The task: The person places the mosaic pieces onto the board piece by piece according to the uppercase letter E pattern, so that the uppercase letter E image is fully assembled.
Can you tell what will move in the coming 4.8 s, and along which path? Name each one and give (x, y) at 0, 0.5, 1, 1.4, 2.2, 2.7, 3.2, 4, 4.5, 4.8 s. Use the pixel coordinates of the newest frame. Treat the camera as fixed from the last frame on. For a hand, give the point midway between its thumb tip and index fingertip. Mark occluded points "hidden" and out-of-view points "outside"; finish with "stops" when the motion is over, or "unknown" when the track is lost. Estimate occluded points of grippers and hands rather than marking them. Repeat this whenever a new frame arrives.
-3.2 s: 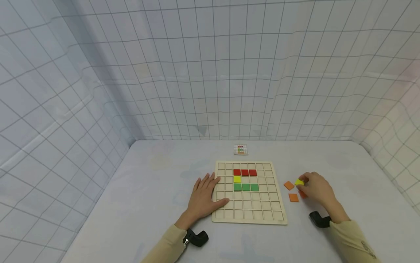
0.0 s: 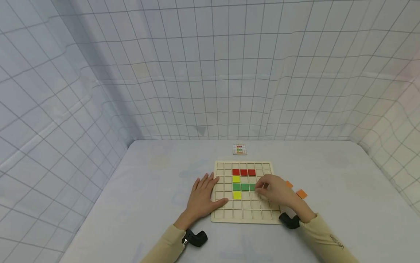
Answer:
orange square tile: (289, 184) (289, 184) (288, 184) (286, 183) (244, 198) (237, 204) stops
right hand: (250, 190) (276, 181) (280, 185) (278, 183) (238, 198) (232, 202) (233, 203) (239, 206) (272, 195) (285, 200)

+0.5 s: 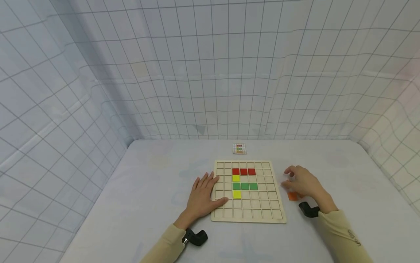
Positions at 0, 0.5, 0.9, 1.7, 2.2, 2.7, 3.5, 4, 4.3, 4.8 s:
orange square tile: (287, 184) (287, 183) (286, 182) (243, 197) (237, 203) stops
right hand: (276, 180) (280, 184) (278, 183) (237, 198) (231, 201) (232, 203) (238, 205) (271, 195) (284, 199) (283, 195)

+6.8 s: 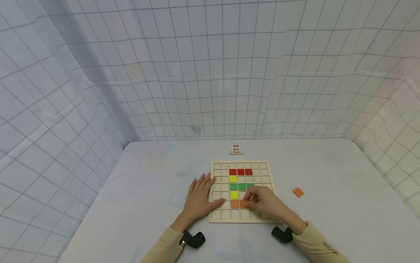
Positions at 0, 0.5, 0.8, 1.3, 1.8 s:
right hand: (238, 204) (240, 206) (256, 191) (285, 191) unknown

